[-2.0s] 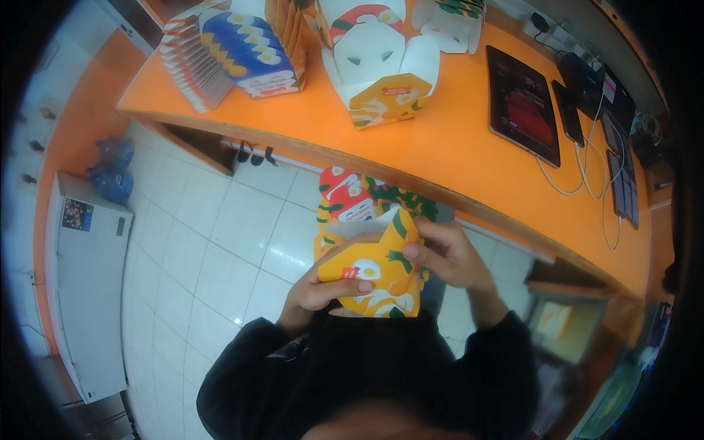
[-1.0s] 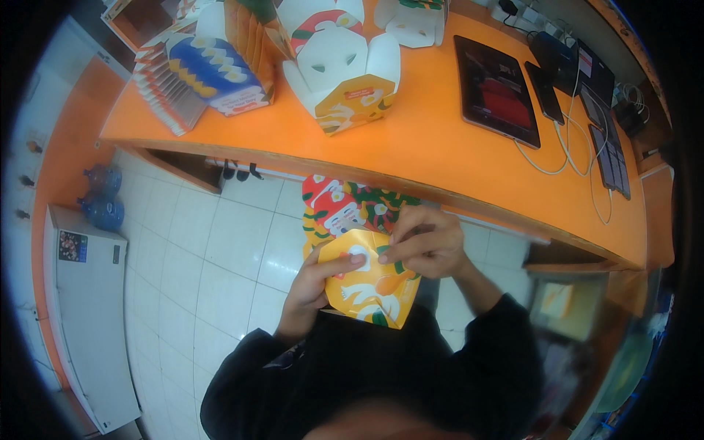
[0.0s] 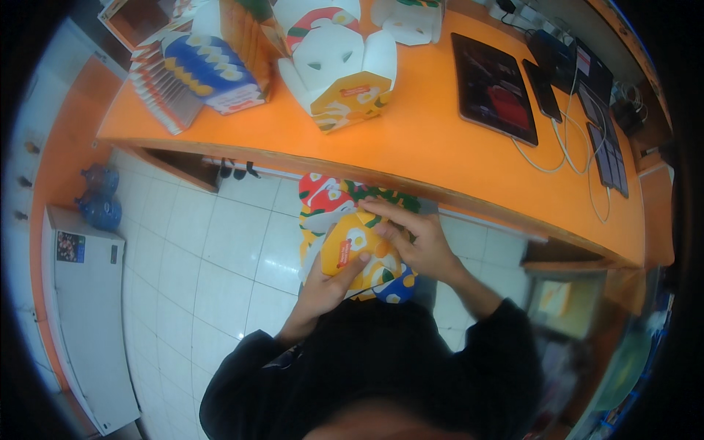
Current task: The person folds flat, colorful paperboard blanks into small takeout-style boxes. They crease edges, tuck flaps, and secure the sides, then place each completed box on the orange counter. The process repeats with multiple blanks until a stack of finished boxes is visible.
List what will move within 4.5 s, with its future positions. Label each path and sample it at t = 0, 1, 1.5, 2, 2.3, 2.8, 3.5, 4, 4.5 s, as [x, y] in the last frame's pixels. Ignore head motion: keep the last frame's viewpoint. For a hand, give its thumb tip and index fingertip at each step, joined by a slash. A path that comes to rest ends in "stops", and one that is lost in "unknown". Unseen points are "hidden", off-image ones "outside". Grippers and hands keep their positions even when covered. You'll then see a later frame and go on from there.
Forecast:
colorful paperboard takeout box: [360, 251] [356, 254] [355, 253] [358, 249] [366, 265] [369, 235] [382, 228] [399, 193] [347, 131]
left hand: [369, 255]/[366, 229] [369, 271]/[358, 243] [369, 274]/[352, 241] [342, 255]/[352, 226] [373, 279]/[373, 245] [295, 302]/[304, 255] [378, 269]/[324, 176] [381, 261]/[346, 167] [360, 182]/[320, 139]
right hand: [378, 228]/[368, 205] [378, 254]/[361, 223] [384, 235]/[368, 218] [394, 275]/[378, 234] [382, 296]/[362, 211] [398, 284]/[408, 187] [400, 277]/[440, 188] [420, 237]/[448, 152] [392, 160]/[398, 118]

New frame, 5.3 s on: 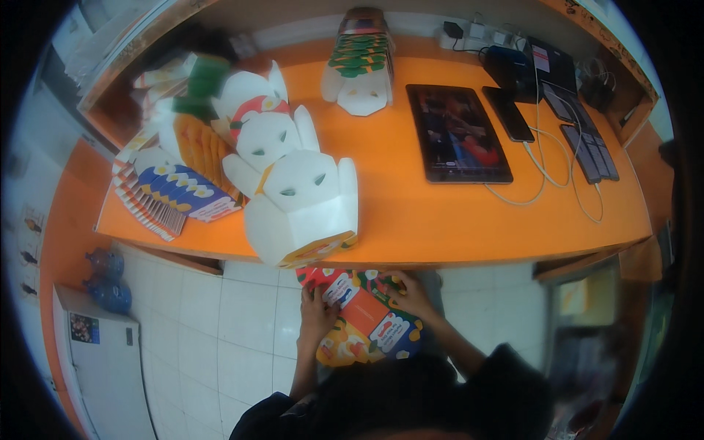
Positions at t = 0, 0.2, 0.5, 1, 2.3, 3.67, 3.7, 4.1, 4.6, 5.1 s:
colorful paperboard box blank: [364, 313] [364, 314] [363, 313] [364, 312] [365, 314] [391, 333] [386, 335] [331, 338] [360, 358] [369, 326]
left hand: [336, 304]/[325, 283] [339, 304]/[326, 281] [341, 304]/[327, 279] [341, 302]/[322, 275] [328, 292]/[315, 279] [349, 377]/[335, 367] [351, 384]/[333, 373] [357, 379]/[344, 370] [337, 341]/[295, 344] [372, 336]/[365, 310]
right hand: [385, 288]/[384, 276] [380, 292]/[382, 274] [379, 281]/[384, 272] [386, 268]/[393, 260] [393, 279]/[397, 263] [396, 332]/[400, 325] [394, 332]/[400, 325] [353, 383]/[330, 348] [368, 333]/[360, 322] [387, 285]/[386, 263]

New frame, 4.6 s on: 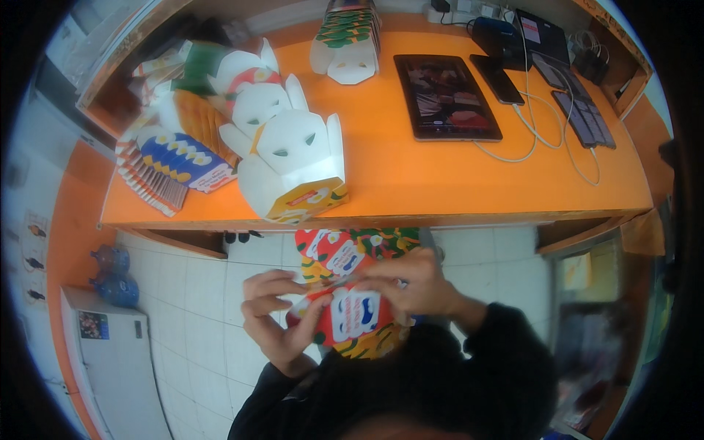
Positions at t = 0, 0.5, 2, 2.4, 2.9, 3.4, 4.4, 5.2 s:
colorful paperboard box blank: [354, 311] [363, 280] [375, 271] [362, 278] [309, 292] [263, 298] [274, 241] [272, 237]
left hand: [331, 296]/[288, 296] [368, 293]/[361, 268] [386, 284]/[383, 267] [377, 313]/[376, 305] [294, 326]/[292, 301] [288, 336]/[284, 308] [278, 306]/[273, 286] [291, 292]/[279, 278]
right hand: [363, 289]/[354, 277] [379, 237]/[377, 214] [398, 242]/[391, 232] [400, 284]/[403, 275] [357, 317]/[354, 307] [317, 328]/[316, 311] [310, 281]/[326, 268] [308, 279]/[323, 273]

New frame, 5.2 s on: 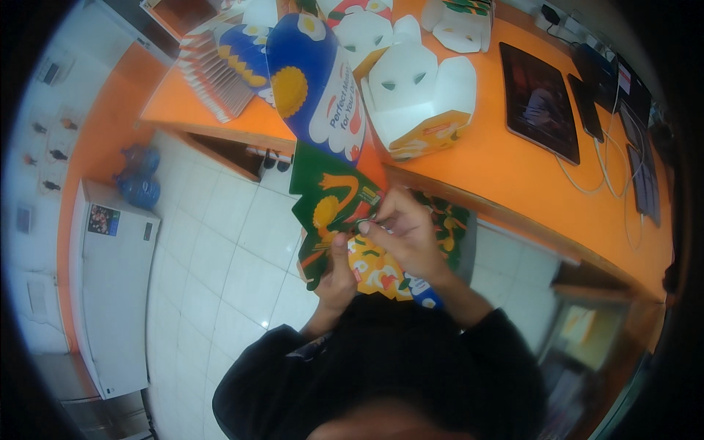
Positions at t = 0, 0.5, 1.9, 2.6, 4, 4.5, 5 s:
colorful paperboard box blank: [339, 170] [329, 166] [359, 250] [375, 272] [388, 275] [388, 274] [389, 285]
left hand: [340, 235]/[332, 216] [331, 236]/[321, 212] [350, 303]/[354, 255] [346, 284]/[367, 248] [379, 256]/[392, 238] [368, 236]/[388, 232] [372, 240]/[394, 240]
right hand: [362, 227]/[381, 225] [363, 229]/[377, 217] [359, 280]/[351, 200] [396, 261]/[392, 216] [420, 245]/[414, 244] [429, 249]/[410, 228] [419, 272]/[409, 219]

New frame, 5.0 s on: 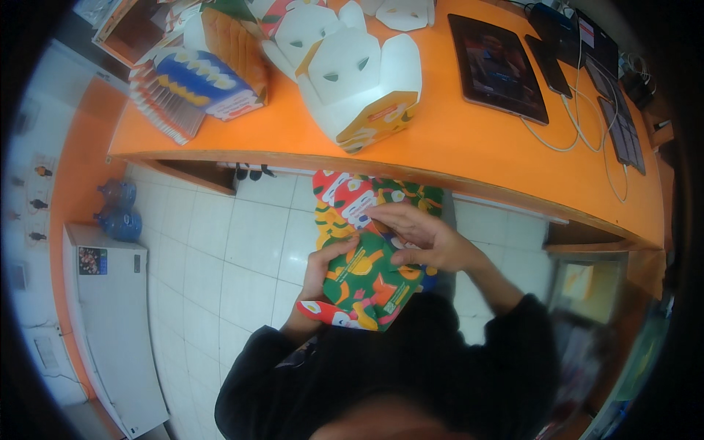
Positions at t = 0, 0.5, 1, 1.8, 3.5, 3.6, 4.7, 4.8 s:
colorful paperboard box blank: [366, 278] [365, 266] [362, 253] [357, 257] [380, 260] [383, 262] [392, 249] [390, 249]
left hand: [342, 236]/[365, 232] [346, 249]/[355, 247] [298, 224]/[353, 201] [364, 253]/[346, 214] [363, 270]/[371, 236] [360, 283]/[378, 239] [387, 262]/[370, 223] [382, 261]/[375, 224]
right hand: [393, 262]/[374, 209] [386, 255]/[376, 207] [388, 243]/[378, 211] [389, 260]/[382, 228] [402, 241]/[404, 206] [395, 243]/[397, 207] [399, 243]/[396, 213] [397, 251]/[392, 220]

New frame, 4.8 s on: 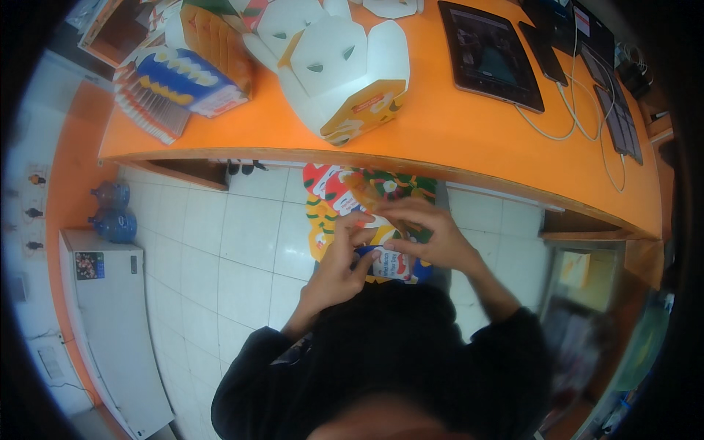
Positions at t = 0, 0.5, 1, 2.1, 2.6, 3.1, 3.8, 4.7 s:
colorful paperboard box blank: [382, 242] [381, 244] [373, 239] [337, 220] [334, 220] [331, 217] [338, 223] [351, 236]
left hand: [375, 254]/[366, 217] [375, 234]/[360, 208] [368, 222]/[364, 215] [359, 236]/[352, 218] [360, 241]/[355, 221] [361, 228]/[350, 209] [361, 240]/[356, 216] [367, 259]/[361, 237]
right hand: [389, 244]/[384, 213] [395, 226]/[401, 218] [392, 234]/[387, 213] [368, 227]/[383, 222] [368, 226]/[382, 221] [370, 223]/[367, 213] [368, 234]/[365, 223] [364, 234]/[354, 197]

